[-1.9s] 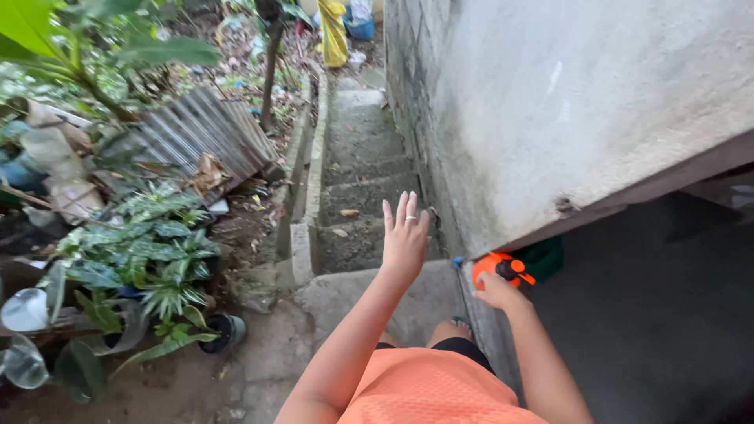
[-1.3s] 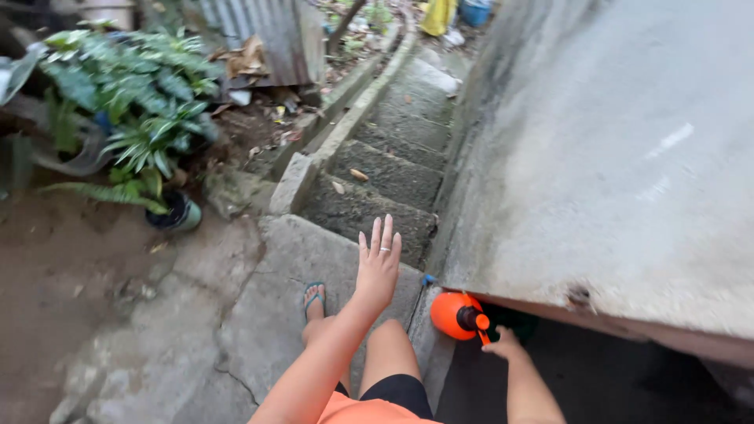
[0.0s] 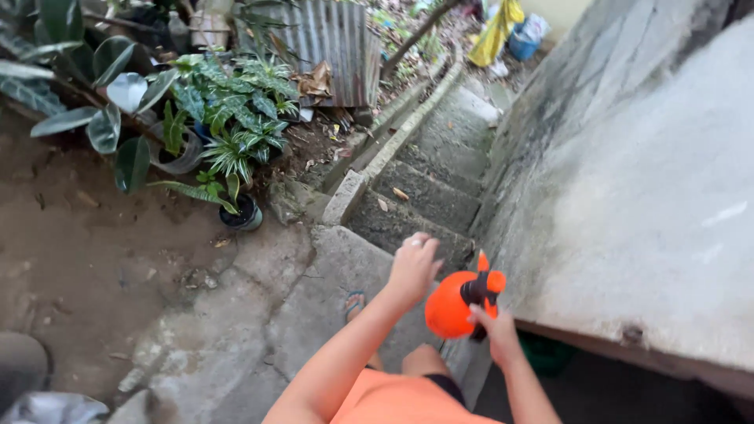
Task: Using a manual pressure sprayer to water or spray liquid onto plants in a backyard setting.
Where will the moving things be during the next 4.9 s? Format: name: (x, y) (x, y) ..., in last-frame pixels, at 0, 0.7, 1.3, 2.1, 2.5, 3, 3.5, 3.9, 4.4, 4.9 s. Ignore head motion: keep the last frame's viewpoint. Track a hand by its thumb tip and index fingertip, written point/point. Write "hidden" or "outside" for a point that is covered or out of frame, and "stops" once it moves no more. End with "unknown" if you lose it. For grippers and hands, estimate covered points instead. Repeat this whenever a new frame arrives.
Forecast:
orange pressure sprayer: (459, 302) (417, 188) (447, 138) (427, 132) (457, 106) (455, 103) (411, 80) (396, 53) (397, 55) (415, 66)
left hand: (440, 265)/(435, 245) (506, 115)/(471, 131) (497, 56)/(481, 73) (415, 128)/(409, 148) (454, 109)/(457, 126) (445, 110)/(452, 120) (377, 123)/(387, 133) (352, 127)/(364, 132) (331, 151)/(342, 154) (352, 156)/(359, 153)
right hand: (474, 308)/(475, 309) (446, 188)/(439, 204) (491, 115)/(461, 133) (449, 122)/(442, 136) (475, 95)/(469, 109) (469, 90)/(465, 104) (427, 75)/(426, 89) (414, 43)/(413, 57) (415, 44)/(413, 58) (434, 55)/(433, 67)

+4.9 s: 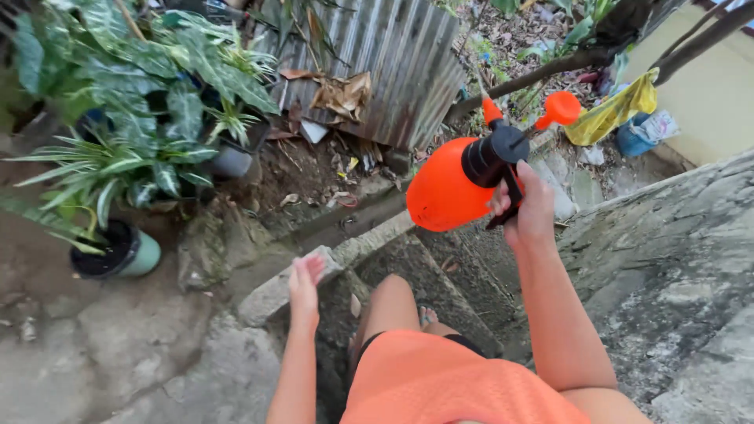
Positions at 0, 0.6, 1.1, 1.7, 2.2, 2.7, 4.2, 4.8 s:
orange pressure sprayer: (468, 175) (572, 212) (562, 198) (562, 163) (563, 155) (551, 148) (605, 135) (632, 150)
left hand: (296, 262)/(316, 256) (571, 163)/(565, 160) (461, 164)/(460, 163) (572, 153)/(574, 174) (569, 152)/(566, 164) (570, 154)/(562, 161) (537, 162)/(539, 156) (556, 158)/(557, 156)
right hand: (523, 167)/(508, 191) (613, 197)/(598, 214) (602, 185)/(586, 198) (596, 158)/(580, 165) (590, 147)/(572, 152) (586, 143)/(565, 144) (646, 133)/(632, 144) (672, 141)/(659, 153)

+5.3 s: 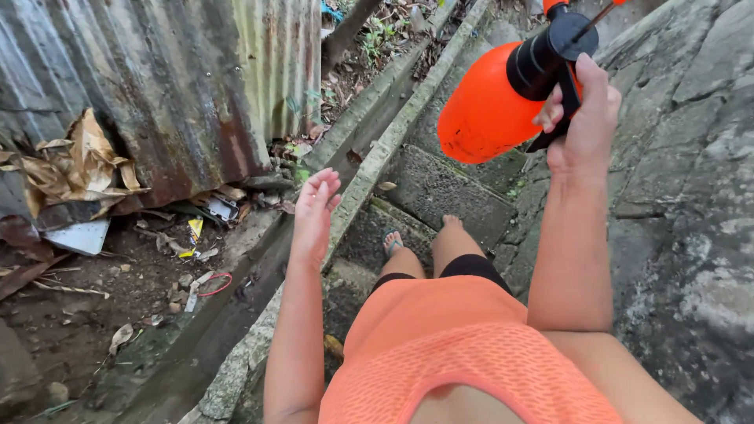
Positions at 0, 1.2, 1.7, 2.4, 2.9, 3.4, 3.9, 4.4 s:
orange pressure sprayer: (507, 94) (537, 68) (509, 50) (512, 8) (523, 32) (525, 29) (524, 26) (500, 78)
left hand: (324, 184)/(330, 174) outside outside outside outside outside outside (526, 5)/(519, 23)
right hand: (592, 61)/(569, 94) (574, 31)/(562, 50) (546, 30)/(521, 49) (564, 11)/(534, 19) (566, 9)/(532, 25) (555, 25)/(525, 38) (568, 6)/(530, 20) (530, 58)/(505, 70)

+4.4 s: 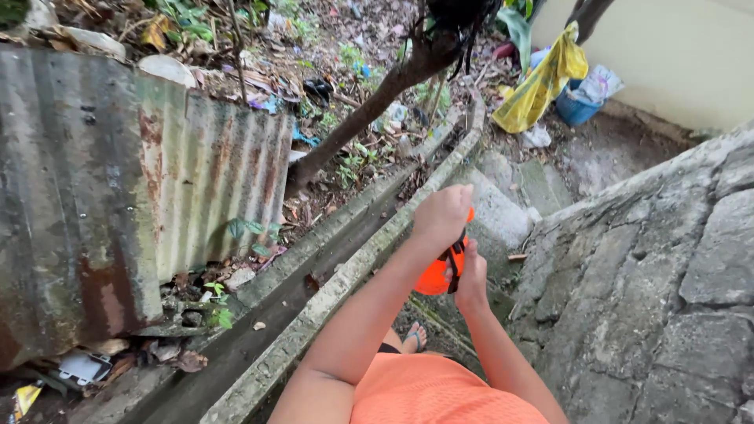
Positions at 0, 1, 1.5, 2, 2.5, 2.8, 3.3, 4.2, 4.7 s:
orange pressure sprayer: (441, 263) (409, 226) (458, 203) (528, 171) (514, 141) (506, 128) (498, 122) (527, 111) (507, 116)
left hand: (469, 188)/(463, 201) (419, 177)/(409, 192) (491, 168)/(480, 177) (550, 134)/(538, 145) (534, 106)/(521, 119) (520, 90)/(508, 104) (513, 90)/(505, 100) (542, 78)/(535, 87) (519, 85)/(512, 94)
right hand: (480, 243)/(452, 249) (424, 227)/(409, 246) (484, 201)/(465, 209) (540, 173)/(517, 183) (514, 155)/(495, 170) (501, 142)/(487, 157) (498, 134)/(486, 147) (535, 110)/(517, 120) (517, 110)/(503, 117)

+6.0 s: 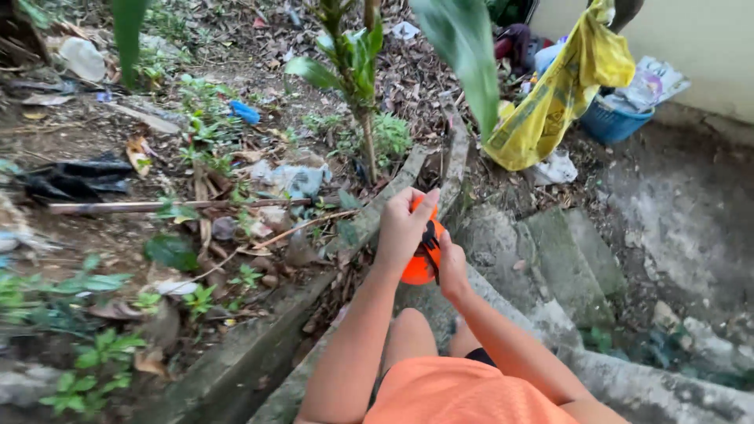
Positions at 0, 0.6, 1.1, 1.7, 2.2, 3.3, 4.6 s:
orange pressure sprayer: (422, 250) (520, 240) (547, 193) (554, 197) (578, 232) (548, 175) (616, 140)
left hand: (434, 193)/(426, 210) (543, 174)/(530, 192) (605, 116)/(584, 137) (635, 142)/(612, 159) (595, 187)/(589, 203) (547, 133)/(547, 147) (659, 98)/(651, 103)
right hand: (445, 231)/(421, 240) (539, 222)/(514, 245) (576, 185)/(534, 201) (602, 202)/(557, 214) (586, 230)/(562, 247) (551, 179)/(531, 196) (613, 138)/(588, 158)

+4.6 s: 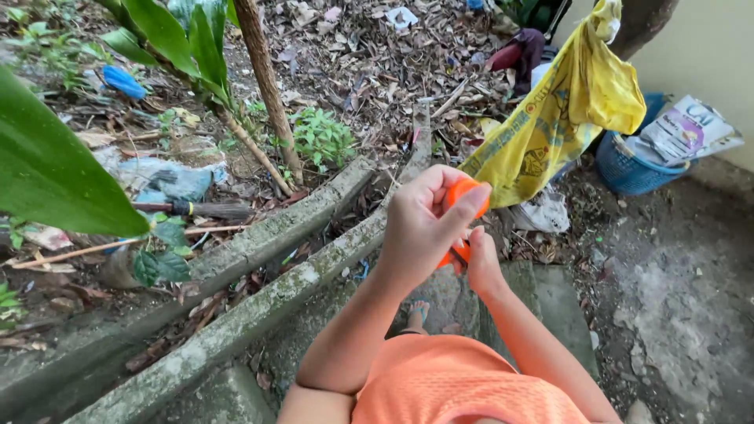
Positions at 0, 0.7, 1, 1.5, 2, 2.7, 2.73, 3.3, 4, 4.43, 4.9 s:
orange pressure sprayer: (454, 241) (382, 233) (363, 263) (362, 296) (460, 252) (631, 363) (638, 369) outside outside outside outside
left hand: (480, 192)/(475, 197) (363, 168)/(367, 180) (333, 205)/(339, 220) (342, 231)/(346, 239) (468, 199)/(466, 210) outside outside outside outside outside outside
right hand: (482, 229)/(454, 248) (417, 218)/(403, 246) (395, 239)/(381, 264) (393, 252)/(383, 281) (478, 254)/(460, 257) (652, 420)/(627, 386) outside/(635, 395) outside outside outside outside

